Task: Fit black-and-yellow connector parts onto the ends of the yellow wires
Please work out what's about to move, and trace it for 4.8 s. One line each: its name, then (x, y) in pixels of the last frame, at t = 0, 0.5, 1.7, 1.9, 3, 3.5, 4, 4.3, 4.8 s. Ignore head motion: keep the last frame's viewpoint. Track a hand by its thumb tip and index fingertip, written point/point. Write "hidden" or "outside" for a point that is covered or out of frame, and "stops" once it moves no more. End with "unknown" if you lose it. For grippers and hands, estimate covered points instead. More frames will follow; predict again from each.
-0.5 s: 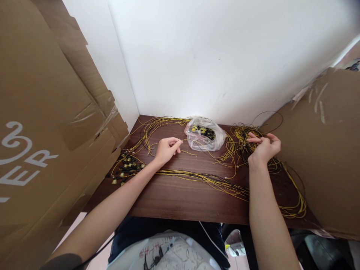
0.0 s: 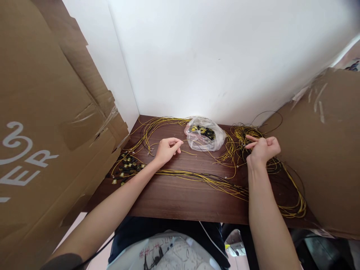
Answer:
thin yellow wire: (186, 141) (188, 148) stops
left hand: (183, 142)/(183, 145) (186, 149)/(187, 151) (184, 147)/(185, 146) (184, 146)/(185, 144) (186, 149)/(185, 138) (187, 150)/(187, 142) (186, 148)/(186, 148) (186, 148)/(186, 147) (187, 147)/(185, 145)
right hand: (258, 137)/(265, 143) (190, 151)/(189, 148) (192, 150)/(189, 149) (191, 150)/(188, 151) stops

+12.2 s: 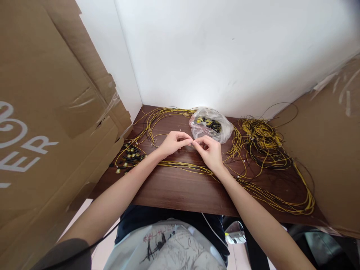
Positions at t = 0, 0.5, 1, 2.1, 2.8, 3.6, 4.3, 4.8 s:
right hand: (194, 142)/(193, 145) (193, 144)/(192, 145) (194, 143)/(193, 145) (194, 142)/(193, 144) (216, 128)/(213, 128) (214, 131)/(211, 133) (211, 133)/(209, 134) (209, 134)/(207, 136)

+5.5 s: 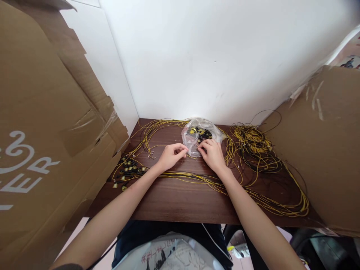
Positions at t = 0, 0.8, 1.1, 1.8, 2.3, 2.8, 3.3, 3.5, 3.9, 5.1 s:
small black connector part: (199, 146) (199, 146) (199, 146) (186, 153) (187, 151) stops
right hand: (199, 148)/(198, 150) (201, 148)/(199, 149) (201, 147)/(199, 148) (188, 155)/(186, 157) (190, 153)/(186, 154) (191, 152)/(188, 151) (191, 149)/(191, 150) stops

